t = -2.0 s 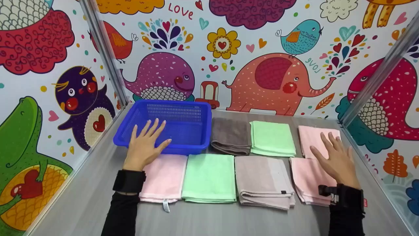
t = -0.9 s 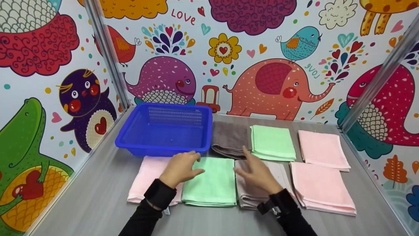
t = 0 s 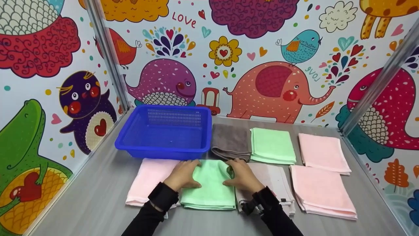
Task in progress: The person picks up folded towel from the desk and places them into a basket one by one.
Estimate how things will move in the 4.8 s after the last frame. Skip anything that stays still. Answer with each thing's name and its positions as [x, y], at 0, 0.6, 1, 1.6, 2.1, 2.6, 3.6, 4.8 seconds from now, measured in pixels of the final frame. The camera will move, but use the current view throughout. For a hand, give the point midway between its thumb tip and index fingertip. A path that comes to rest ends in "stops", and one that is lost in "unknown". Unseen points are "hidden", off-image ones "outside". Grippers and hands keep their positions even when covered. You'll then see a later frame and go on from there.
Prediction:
green folded towel: [209, 184] [210, 185] [210, 185] [214, 181] [216, 174] [214, 172] [192, 126] [184, 133]
left hand: [201, 179] [202, 179] [201, 180] [205, 174] [207, 169] [206, 165] [177, 125] [172, 137]
right hand: [224, 175] [223, 173] [228, 179] [231, 172] [234, 165] [235, 164] [210, 115] [197, 135]

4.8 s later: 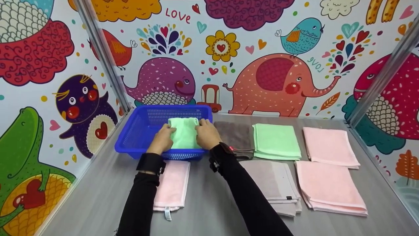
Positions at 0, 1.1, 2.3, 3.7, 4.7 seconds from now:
pink folded towel with loop tag: [173, 186] [173, 186] [173, 186] [204, 188] [206, 189]
left hand: [172, 137] [179, 143] [191, 156] [192, 184] [195, 186]
right hand: [197, 134] [198, 136] [207, 153] [212, 157] [222, 177]

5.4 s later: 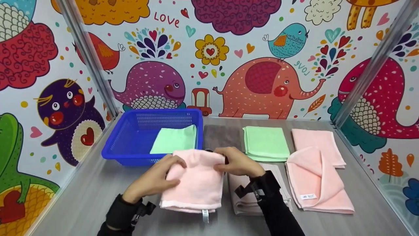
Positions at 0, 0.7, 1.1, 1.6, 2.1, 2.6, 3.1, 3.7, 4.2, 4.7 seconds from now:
pink folded towel with loop tag: [194, 180] [176, 131] [173, 131] [174, 137] [175, 137] [171, 137] stops
light grey folded towel: [249, 190] [249, 190] [249, 190] [249, 190] [249, 190] [249, 190] [249, 190] [249, 190] [249, 191] [239, 193]
left hand: [182, 178] [155, 131] [156, 132] [162, 144] [167, 140] [180, 147] [185, 154] stops
right hand: [213, 168] [196, 117] [188, 124] [186, 134] [188, 131] [201, 131] [218, 149] [225, 157] [250, 173] [245, 179]

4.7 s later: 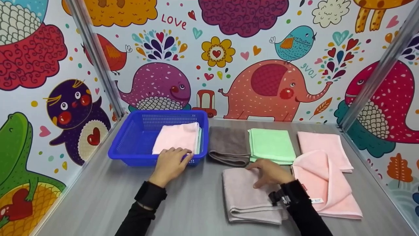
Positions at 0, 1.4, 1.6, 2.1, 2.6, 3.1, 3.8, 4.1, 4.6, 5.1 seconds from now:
light grey folded towel: [251, 195] [231, 194] [231, 194] [232, 195] [231, 195] [232, 196] [233, 187] [231, 174] [219, 153] [200, 134]
left hand: [192, 157] [212, 186] [213, 186] [214, 186] [213, 186] [214, 190] [213, 179] [210, 168] [196, 151] [180, 138]
right hand: [250, 182] [243, 185] [243, 183] [243, 182] [243, 182] [244, 182] [245, 172] [247, 161] [238, 144] [222, 122]

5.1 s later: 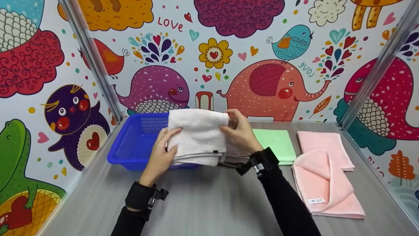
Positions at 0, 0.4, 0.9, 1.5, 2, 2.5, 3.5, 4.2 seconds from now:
light grey folded towel: [198, 137] [185, 132] [182, 135] [179, 138] [177, 140] stops
dark brown folded towel: [236, 157] [236, 157] [236, 157] [236, 157] [236, 157] [236, 157] [222, 149] [225, 186]
left hand: [178, 140] [165, 138] [161, 142] [162, 148] [165, 149] [165, 149] [167, 149] [187, 158]
right hand: [221, 124] [207, 120] [201, 124] [196, 131] [195, 133] [195, 134] [217, 151] [214, 184]

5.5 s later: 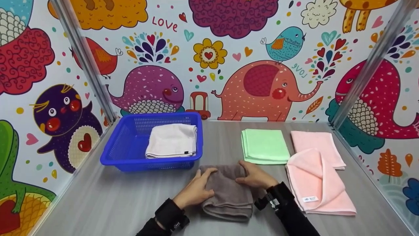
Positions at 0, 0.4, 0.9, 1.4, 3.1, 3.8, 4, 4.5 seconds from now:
dark brown folded towel: [227, 191] [231, 185] [204, 154] [180, 135] stops
blue plastic basket: [154, 142] [154, 142] [154, 142] [154, 142] [156, 141] [172, 139] [187, 138] [198, 137]
left hand: [215, 184] [215, 180] [191, 160] [164, 142] unknown
right hand: [237, 174] [240, 167] [220, 139] [202, 122] [197, 135] [269, 142] [303, 146] [325, 160]

